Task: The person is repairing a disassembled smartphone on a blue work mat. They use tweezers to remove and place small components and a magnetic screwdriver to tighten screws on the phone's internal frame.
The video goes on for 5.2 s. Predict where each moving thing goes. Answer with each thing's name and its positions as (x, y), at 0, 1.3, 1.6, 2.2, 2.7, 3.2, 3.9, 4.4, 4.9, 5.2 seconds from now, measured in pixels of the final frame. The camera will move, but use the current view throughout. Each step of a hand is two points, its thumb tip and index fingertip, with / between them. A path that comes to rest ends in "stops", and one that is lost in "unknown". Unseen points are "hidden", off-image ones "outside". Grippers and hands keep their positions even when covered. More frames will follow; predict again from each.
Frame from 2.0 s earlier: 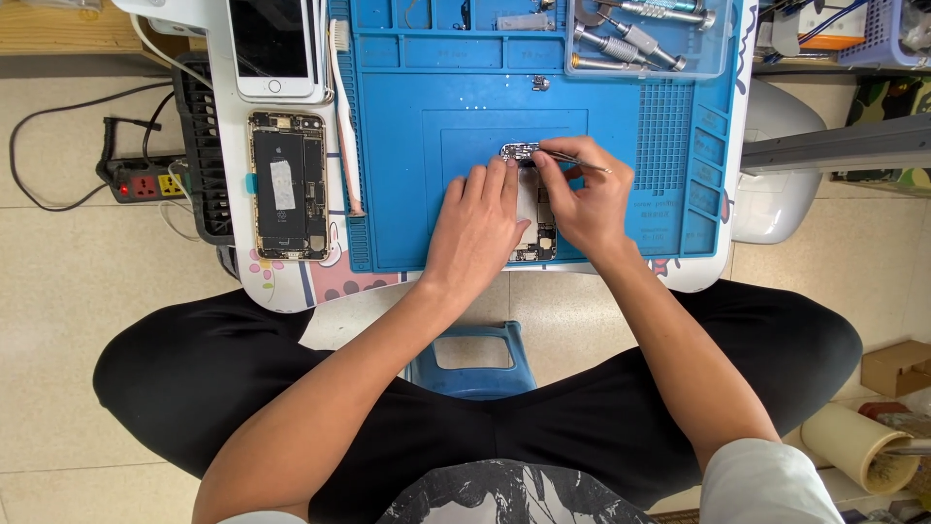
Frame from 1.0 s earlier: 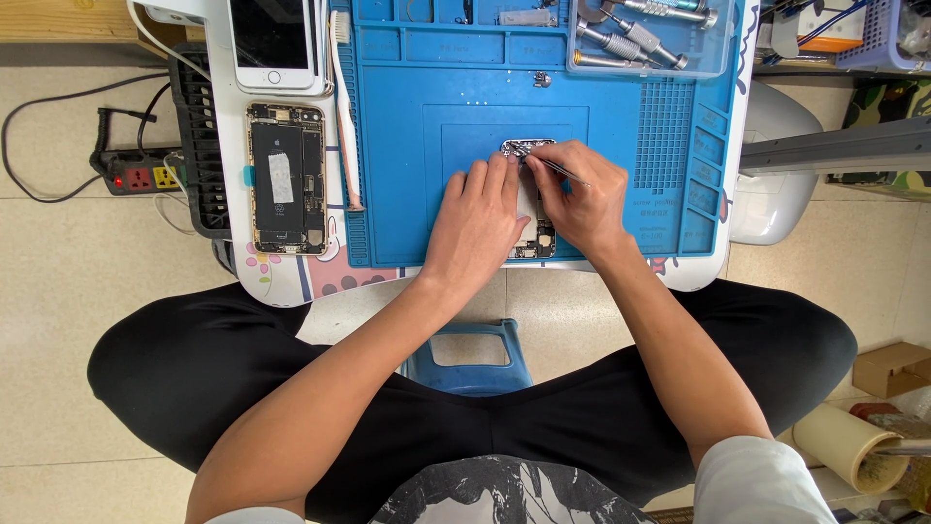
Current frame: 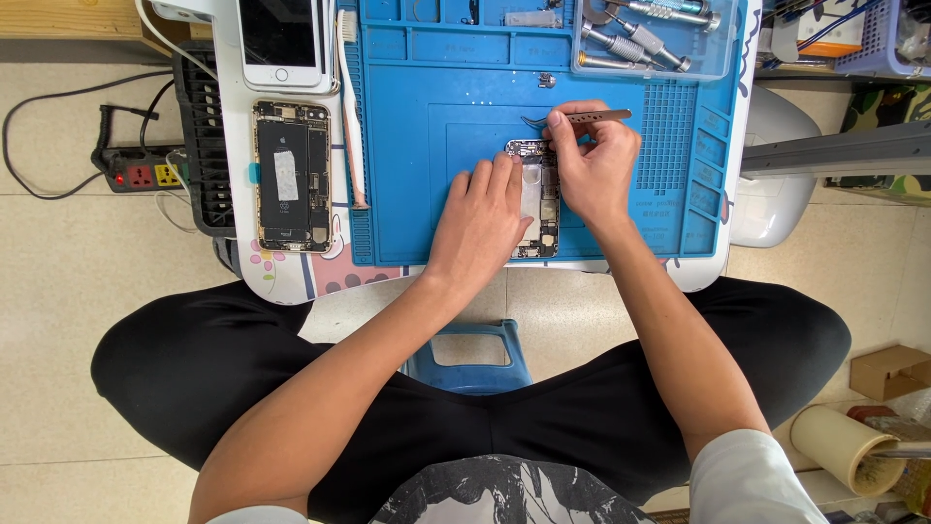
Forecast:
curved metal tweezers: (579, 118) (577, 119) (577, 119) (546, 100) (523, 99) (522, 100) (597, 122) (609, 155) (609, 168) (609, 168)
right hand: (556, 110)/(550, 116) (557, 112)/(556, 114) (556, 113)/(554, 116) (521, 93)/(517, 92) (504, 88)/(496, 83) (501, 90)/(496, 82) (569, 159)/(587, 107) (612, 167)/(612, 146) (672, 52)/(673, 47) (656, 51)/(661, 33)

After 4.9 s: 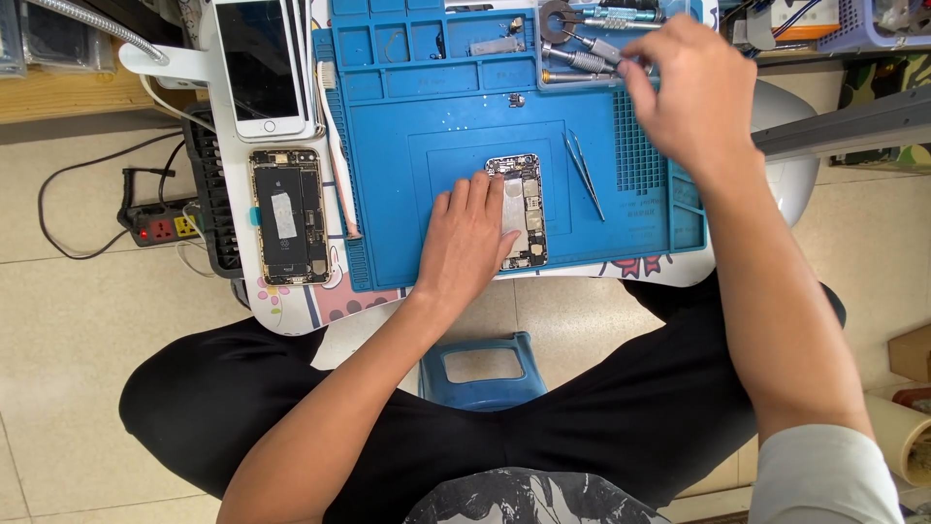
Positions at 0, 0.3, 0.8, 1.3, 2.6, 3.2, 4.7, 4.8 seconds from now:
silver precision screwdriver: (610, 54) (608, 52) (629, 40) (567, 121) (519, 143) (515, 149) (507, 151) (506, 152)
right hand: (629, 62)/(630, 57) (618, 61)/(621, 45) (637, 47)/(642, 31) (551, 133)/(557, 125) (506, 159)/(503, 143) (500, 151)/(503, 135) (512, 146)/(501, 135) (514, 150)/(504, 137)

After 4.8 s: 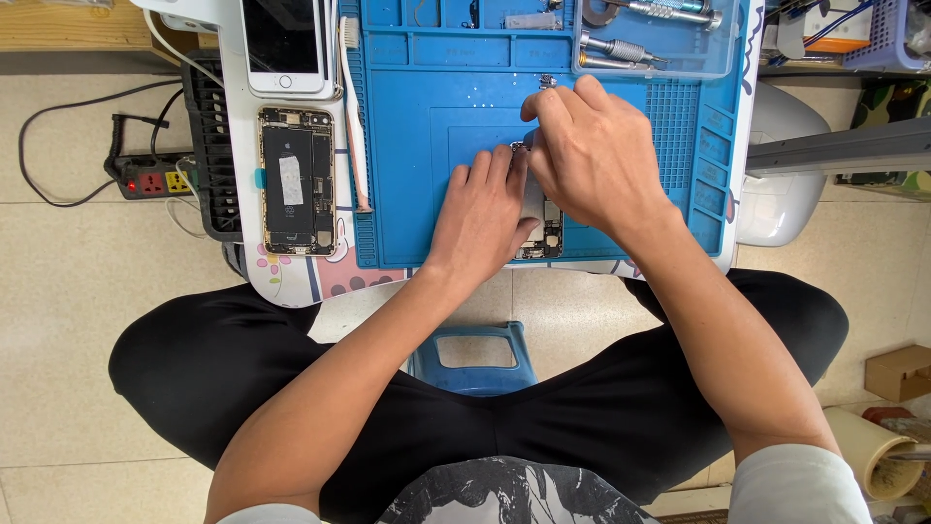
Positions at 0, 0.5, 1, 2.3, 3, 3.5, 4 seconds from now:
silver precision screwdriver: (538, 134) (537, 133) (546, 136) (544, 138) (650, 46) (662, 28) (652, 37)
right hand: (547, 133)/(539, 118) (538, 113)/(541, 118) (540, 131)/(539, 118) (548, 148)/(540, 130) (631, 46)/(659, 38) (652, 28)/(661, 18) (653, 36)/(645, 26)

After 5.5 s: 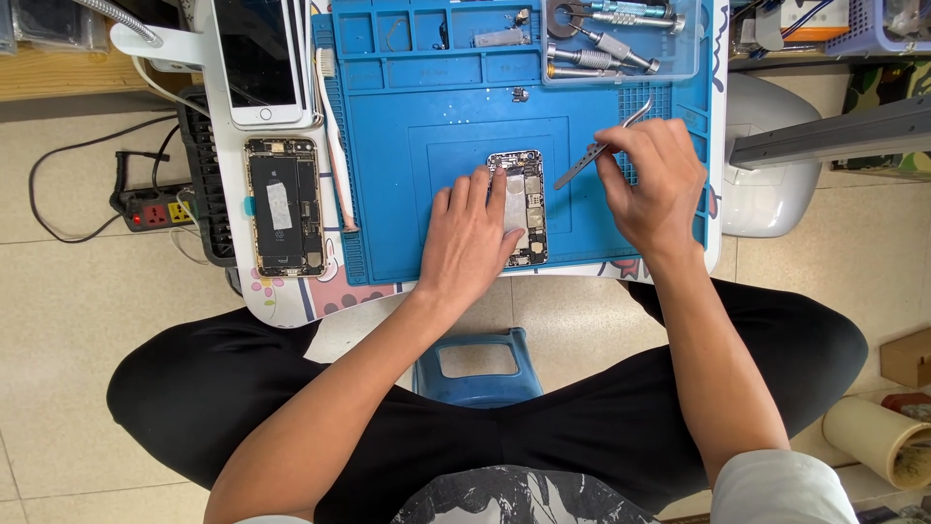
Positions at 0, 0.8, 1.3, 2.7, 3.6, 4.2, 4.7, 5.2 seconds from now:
curved metal tweezers: (601, 147) (563, 152) (543, 159) (524, 118) (508, 116) stops
right hand: (599, 143)/(595, 134) (534, 147)/(530, 153) (520, 152)/(519, 155) (497, 108)/(491, 107) (482, 109)/(478, 110) stops

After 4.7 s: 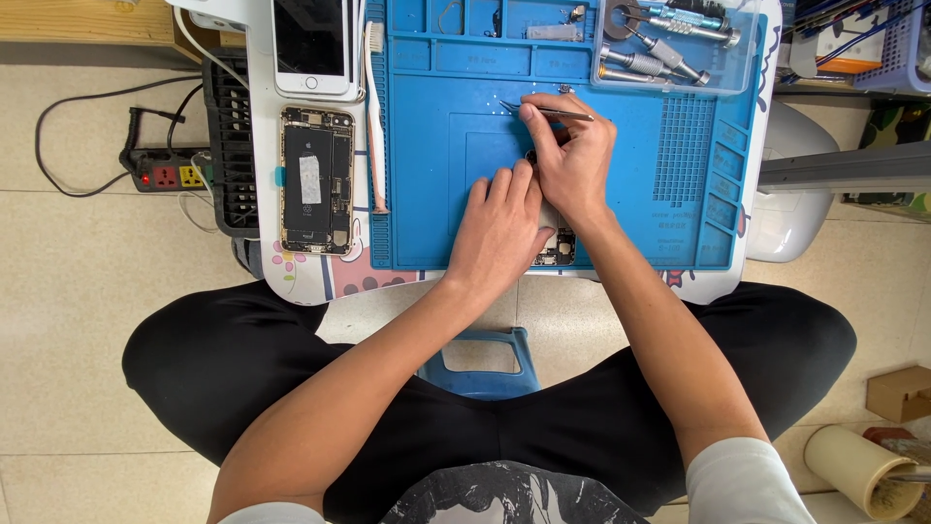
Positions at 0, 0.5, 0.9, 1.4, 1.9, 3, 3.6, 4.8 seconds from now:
curved metal tweezers: (550, 114) (559, 113) (613, 124) (551, 118) stops
right hand: (527, 104)/(522, 105) (533, 105)/(527, 102) (590, 110)/(585, 99) (532, 109)/(526, 101) stops

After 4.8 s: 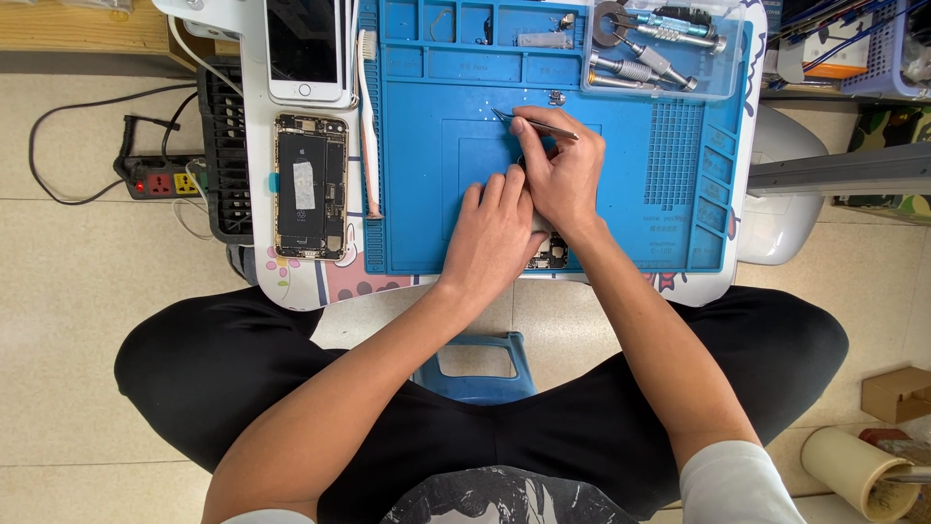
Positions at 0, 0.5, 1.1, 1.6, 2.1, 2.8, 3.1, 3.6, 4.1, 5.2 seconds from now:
curved metal tweezers: (537, 125) (595, 129) (628, 175) (630, 192) (630, 192) (630, 192) (630, 192) hidden hidden hidden
silver precision screwdriver: (658, 63) (658, 63) (658, 63) (658, 63) (658, 59) (640, 129) (632, 131) (580, 142) (569, 140) (562, 142)
left hand: (539, 237)/(520, 194) (548, 235)/(528, 170) (542, 240)/(531, 177) (547, 237)/(534, 171) (546, 236)/(534, 170) (546, 237)/(533, 166) (541, 243)/(535, 169) (544, 241)/(534, 171) (543, 242)/(533, 172) outside
right hand: (519, 117)/(512, 109) (565, 115)/(575, 113) (620, 182)/(624, 160) (665, 112)/(660, 114) (662, 61)/(665, 49) (609, 142)/(621, 134) (612, 140)/(605, 129) (559, 155)/(558, 141) (553, 153)/(552, 140) (546, 160)/(543, 152)

